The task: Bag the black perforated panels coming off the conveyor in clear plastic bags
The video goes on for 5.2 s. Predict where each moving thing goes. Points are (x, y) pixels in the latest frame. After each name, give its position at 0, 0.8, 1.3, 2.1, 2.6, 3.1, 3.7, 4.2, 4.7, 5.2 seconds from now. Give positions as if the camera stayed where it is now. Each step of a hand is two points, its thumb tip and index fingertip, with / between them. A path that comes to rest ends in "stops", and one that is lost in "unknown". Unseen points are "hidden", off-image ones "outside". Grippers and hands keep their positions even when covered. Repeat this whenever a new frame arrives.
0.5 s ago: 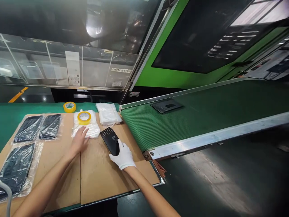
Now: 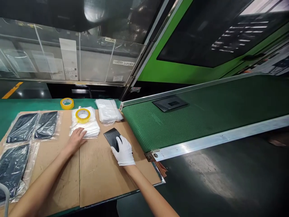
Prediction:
black perforated panel: (114, 140) (118, 144) (118, 144) (118, 144) (118, 144) (111, 142) (98, 148) (95, 145) (95, 142) (95, 143)
clear plastic bag: hidden (87, 135) (88, 139) (89, 139) (89, 141) (89, 141) (89, 141) (91, 141) (89, 137) (91, 140)
left hand: (85, 137)/(87, 133) (88, 142)/(88, 142) (84, 134)/(84, 135) (83, 136)/(79, 131) (79, 141)/(79, 133) (79, 143)/(79, 135) (79, 143)/(80, 136) (82, 141)/(83, 139) (79, 144)/(85, 135) (83, 137)/(91, 132)
right hand: (113, 146)/(117, 137) (88, 138)/(87, 142) (92, 139)/(93, 141) unknown

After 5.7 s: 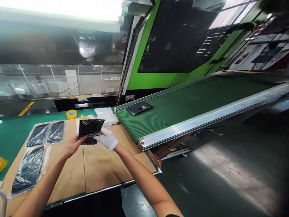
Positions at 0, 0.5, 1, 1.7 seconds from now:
black perforated panel: (90, 131) (83, 138) (78, 148) (75, 148)
clear plastic bag: (90, 138) (82, 146) (78, 152) (76, 150)
left hand: (86, 136)/(86, 135) (77, 138)/(78, 143) (70, 136)/(73, 143) (62, 134)/(71, 130)
right hand: (93, 137)/(93, 131) (90, 140)/(91, 139) (90, 141)/(91, 143) (87, 146)/(87, 149)

